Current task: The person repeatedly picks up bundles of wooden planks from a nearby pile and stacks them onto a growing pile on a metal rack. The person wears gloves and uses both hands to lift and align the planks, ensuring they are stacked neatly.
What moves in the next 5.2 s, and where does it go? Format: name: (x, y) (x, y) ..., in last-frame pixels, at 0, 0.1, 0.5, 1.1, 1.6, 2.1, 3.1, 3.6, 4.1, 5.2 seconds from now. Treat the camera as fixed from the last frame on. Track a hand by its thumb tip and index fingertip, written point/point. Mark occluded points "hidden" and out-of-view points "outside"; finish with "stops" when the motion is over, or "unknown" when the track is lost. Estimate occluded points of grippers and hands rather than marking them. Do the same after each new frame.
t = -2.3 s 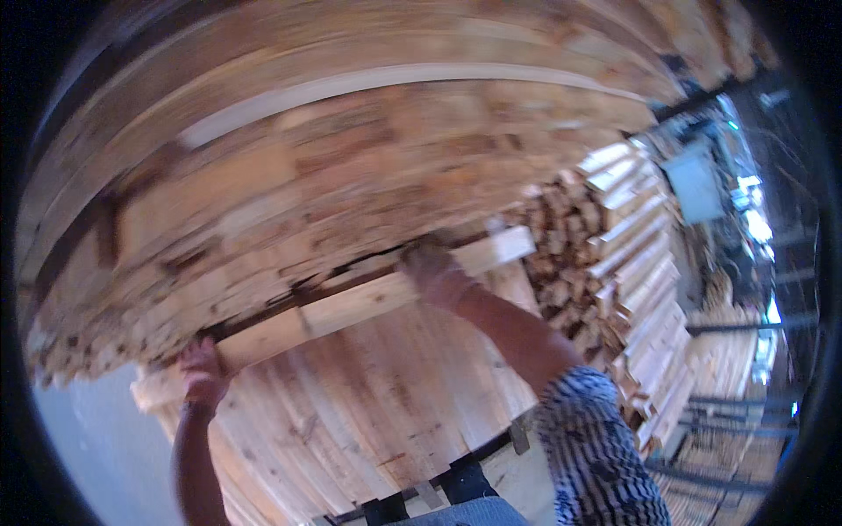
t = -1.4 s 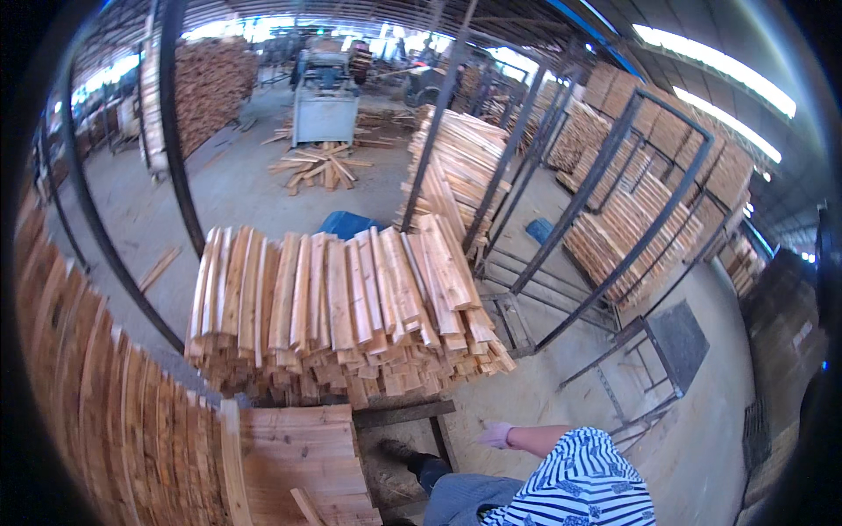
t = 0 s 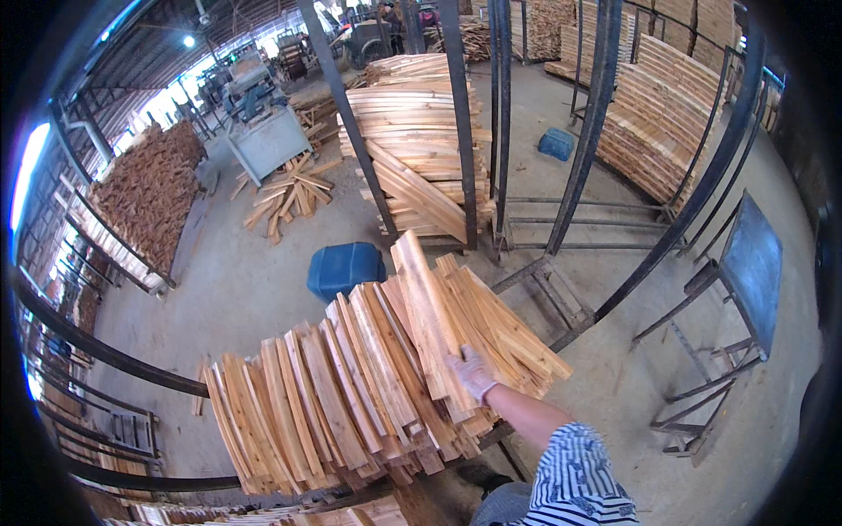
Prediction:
streaked wooden plank: hidden hidden (376, 332) (396, 433) outside outside outside outside outside outside
left hand: (393, 525)/(392, 523) outside outside outside outside outside outside outside outside outside
right hand: (443, 360)/(459, 346) (423, 361)/(441, 341) (395, 366)/(406, 347) (430, 467)/(430, 432) outside outside outside outside outside (512, 511)/(522, 497)

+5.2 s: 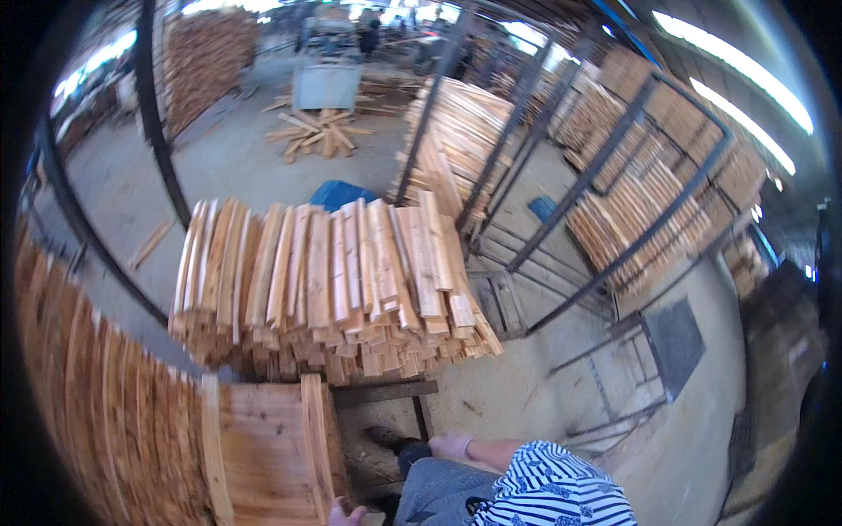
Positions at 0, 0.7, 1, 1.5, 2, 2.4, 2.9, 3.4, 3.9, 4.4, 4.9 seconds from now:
long pale wooden plank: (437, 241) (437, 241) (417, 221) (413, 229) (430, 280) (425, 311) (375, 287) (162, 523) hidden hidden hidden
bundle of wooden planks: (445, 283) (431, 268) (419, 249) (420, 252) (431, 304) (425, 333) (395, 289) (199, 491) (238, 518) (198, 513) outside
left hand: (352, 514)/(339, 500) (412, 320)/(397, 306) (410, 285)/(383, 282) (418, 282)/(388, 289) (428, 348)/(408, 356) (424, 356)/(410, 360) (414, 364)/(382, 343) (290, 503)/(268, 485) (276, 524)/(261, 515) (249, 523)/(245, 519) outside
right hand: (420, 444)/(428, 438) (448, 276)/(457, 288) (420, 269)/(435, 284) (421, 274)/(443, 283) (437, 354)/(435, 357) (429, 366)/(422, 374) (446, 344)/(431, 338) (310, 496)/(255, 433) (242, 478)/(238, 475) (274, 509)/(230, 476) (293, 508)/(273, 470)

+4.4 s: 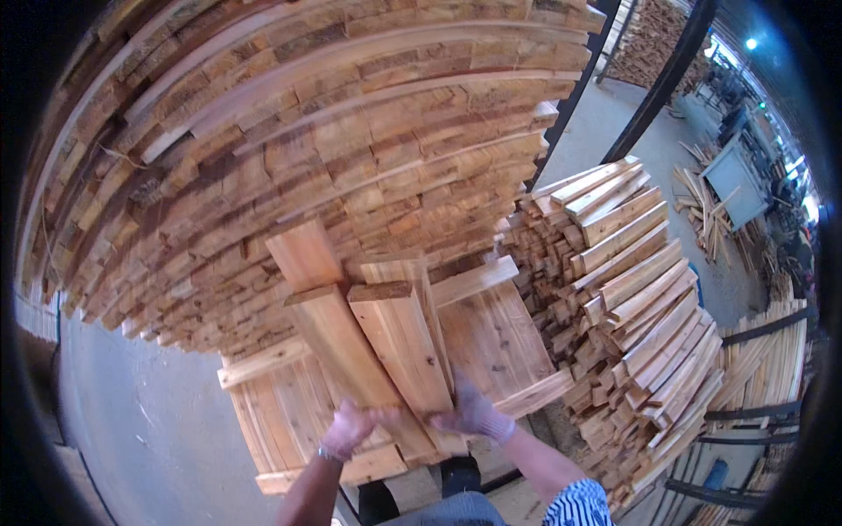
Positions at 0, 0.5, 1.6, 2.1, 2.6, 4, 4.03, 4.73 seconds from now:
bundle of wooden planks: (379, 348) (374, 405) (266, 422) (243, 419) (266, 424) (247, 421) stops
left hand: (393, 408)/(387, 391) (345, 428)/(345, 424) (266, 430)/(256, 425) (268, 445)/(267, 435) (274, 444)/(265, 440) (252, 440)/(249, 433) stops
right hand: (422, 424)/(437, 359) (419, 430)/(455, 394) (295, 442)/(295, 444) (284, 441)/(306, 422) (305, 438)/(329, 422) (295, 420)/(310, 397) (294, 419)/(308, 395) (309, 452)/(328, 423)

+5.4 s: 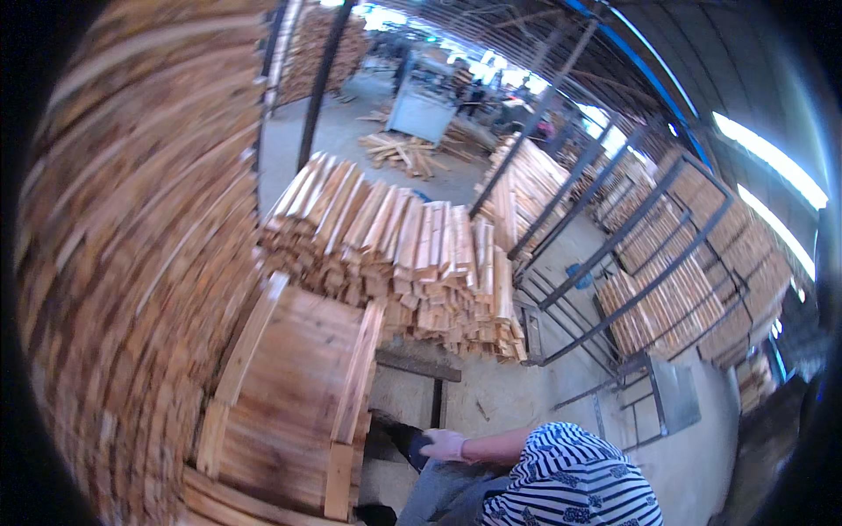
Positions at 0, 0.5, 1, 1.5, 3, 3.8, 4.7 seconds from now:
bundle of wooden planks: (441, 239) (441, 239) (446, 242) (439, 252) (418, 298) (283, 377) (313, 383)
left hand: outside (388, 407)/(376, 411) (454, 263)/(430, 249) (452, 274)/(434, 249) (441, 324)/(429, 317) (302, 416)/(288, 408) (319, 389)/(309, 393)
right hand: (423, 451)/(425, 439) (460, 366)/(450, 380) (465, 280)/(450, 281) (449, 290)/(437, 293) (456, 321)/(446, 314) (323, 361)/(279, 336) (307, 369)/(303, 347)

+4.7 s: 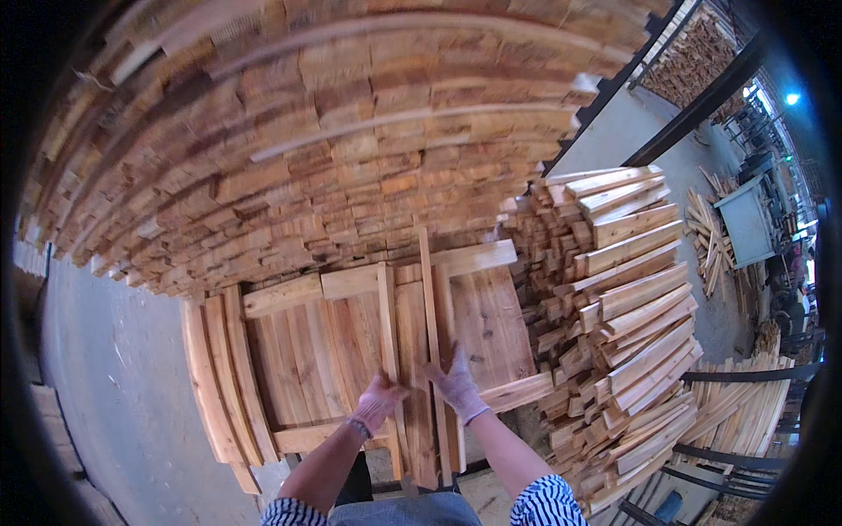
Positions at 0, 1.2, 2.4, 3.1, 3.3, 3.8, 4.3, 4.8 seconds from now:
bundle of wooden planks: (418, 368) (360, 365) (418, 368) (419, 364) (409, 363) (415, 365) (295, 379) (295, 374)
left hand: (407, 388)/(400, 375) (294, 391)/(254, 370) (276, 404)/(235, 369) (269, 389)/(244, 372) (271, 392)/(242, 373) stops
right hand: (422, 365)/(453, 338) (324, 411)/(340, 379) (404, 404)/(430, 375) (274, 389)/(299, 368) (344, 383)/(374, 345) (383, 390)/(424, 361) (279, 385)/(305, 355) (417, 368)/(457, 334)

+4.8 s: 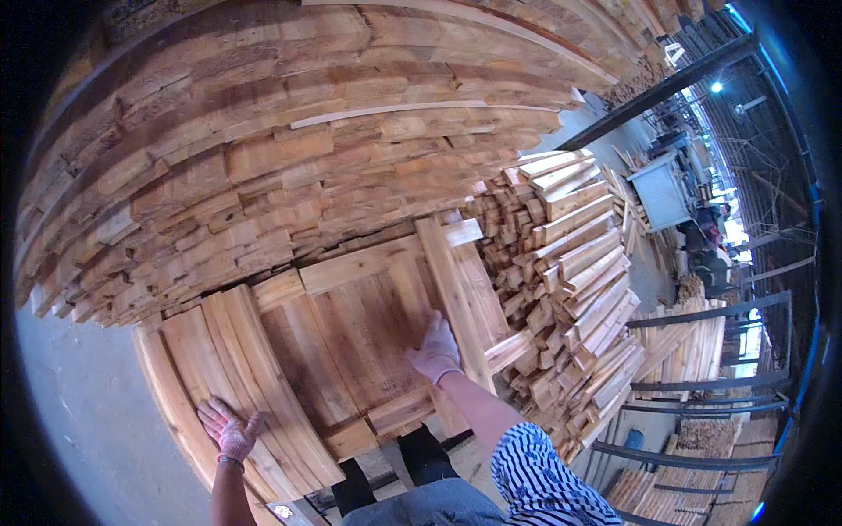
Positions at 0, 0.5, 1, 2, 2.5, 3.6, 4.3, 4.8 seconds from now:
bundle of wooden planks: (274, 388) (291, 381) (284, 385) (305, 385) (290, 385) (397, 418) hidden hidden
bundle of narrow wooden planks: hidden hidden hidden hidden hidden (640, 394) (647, 383) (645, 376)
left hand: (260, 418)/(210, 399) (264, 419)/(212, 400) (260, 424)/(208, 405) (251, 414)/(210, 402) (245, 420)/(212, 406) (439, 459)/(426, 427) (593, 374)/(590, 355) (597, 370)/(586, 347)
right hand: (410, 350)/(440, 310) (298, 373)/(330, 336) (430, 335)/(460, 294) (359, 446)/(371, 389) (366, 380)/(402, 341) (485, 508)/(481, 506) (600, 379)/(601, 393) (601, 376)/(602, 392)

